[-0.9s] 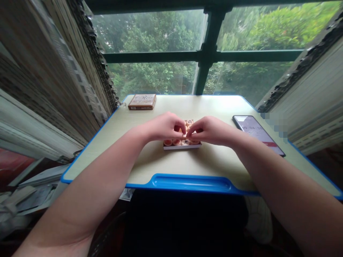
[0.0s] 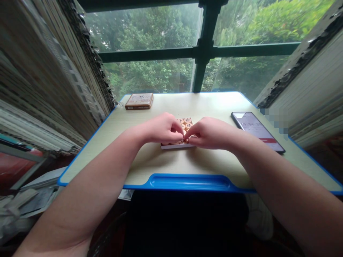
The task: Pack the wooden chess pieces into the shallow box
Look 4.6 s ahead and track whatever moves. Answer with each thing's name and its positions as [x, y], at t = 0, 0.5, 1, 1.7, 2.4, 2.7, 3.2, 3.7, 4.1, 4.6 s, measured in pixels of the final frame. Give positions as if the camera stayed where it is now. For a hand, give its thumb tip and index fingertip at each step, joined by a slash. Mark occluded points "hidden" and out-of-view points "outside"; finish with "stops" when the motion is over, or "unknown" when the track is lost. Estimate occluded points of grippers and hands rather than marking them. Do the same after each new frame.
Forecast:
left hand: [180, 137]/[182, 141] [180, 139]/[178, 143] [180, 137]/[177, 142] [181, 135]/[183, 135] [186, 117]/[183, 118] [190, 117]/[185, 122] [187, 137]/[180, 140] [185, 136]/[183, 137] [181, 137]/[184, 138] [182, 141]/[187, 142]
right hand: [190, 139]/[186, 142] [189, 140]/[186, 143] [189, 139]/[185, 142] [199, 127]/[195, 125] [193, 115]/[196, 115] [185, 121]/[188, 119] [192, 115]/[189, 120] [190, 116]/[191, 122] [190, 116]/[192, 123] [188, 119]/[191, 126]

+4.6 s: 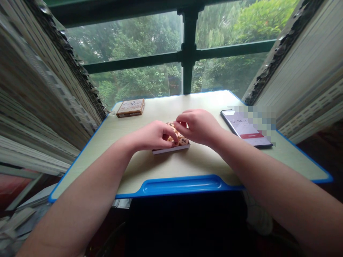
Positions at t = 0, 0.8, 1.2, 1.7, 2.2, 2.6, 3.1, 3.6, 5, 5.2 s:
left hand: [172, 145]/[178, 144] [170, 139]/[171, 141] [159, 123]/[161, 125] [165, 129]/[169, 131] [163, 126]/[166, 127] [161, 135]/[161, 137] [158, 135]/[162, 137] [158, 141]/[160, 144] [158, 131]/[162, 132] [158, 131]/[160, 134]
right hand: [176, 123]/[180, 129] [180, 117]/[184, 124] [177, 124]/[171, 123] [178, 127]/[173, 130] [177, 127]/[173, 130] [171, 137]/[166, 139] [170, 141]/[164, 141] [172, 143]/[169, 147] [180, 121]/[177, 123] [180, 122]/[176, 124]

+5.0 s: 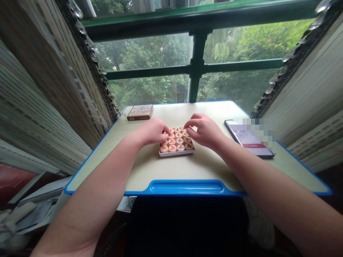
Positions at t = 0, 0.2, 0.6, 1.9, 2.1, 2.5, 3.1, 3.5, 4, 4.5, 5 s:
shallow box of wooden chess pieces: [176, 141] [176, 141] [176, 141] [180, 130] [182, 130] [183, 129] [183, 128] [183, 128] [184, 129] [182, 129] [180, 125]
left hand: [165, 135]/[169, 137] [166, 135]/[167, 138] [162, 126]/[163, 129] [165, 135]/[169, 119] [166, 142]/[170, 115] [173, 144]/[172, 114] [173, 143]/[175, 112] [173, 143]/[174, 114] [173, 143]/[175, 116] [173, 142]/[171, 118] [171, 138]/[169, 115]
right hand: [187, 127]/[184, 129] [187, 129]/[183, 130] [185, 129]/[182, 124] [189, 144]/[190, 112] [190, 143]/[192, 112] [191, 142]/[191, 113] [190, 142]/[192, 112] [191, 142]/[191, 113] [191, 142]/[190, 113] [188, 142]/[190, 115] [185, 136]/[189, 113]

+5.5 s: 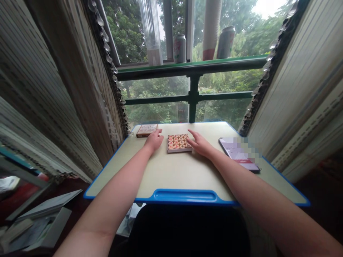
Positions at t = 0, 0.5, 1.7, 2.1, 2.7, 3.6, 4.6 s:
printed brown box lid: [147, 130] [147, 130] [145, 129] [146, 127] [182, 130] [178, 142] [177, 142]
left hand: [162, 136]/[163, 130] [159, 135]/[161, 136] [137, 132]/[136, 133] [136, 129]/[136, 129] [177, 143]/[172, 127] [175, 145]/[171, 141] [175, 143]/[173, 134]
right hand: [186, 139]/[187, 129] [183, 139]/[184, 126] [151, 130]/[151, 127] [153, 128]/[155, 121] [190, 132]/[187, 129] [186, 138]/[185, 141] [183, 142]/[182, 137]

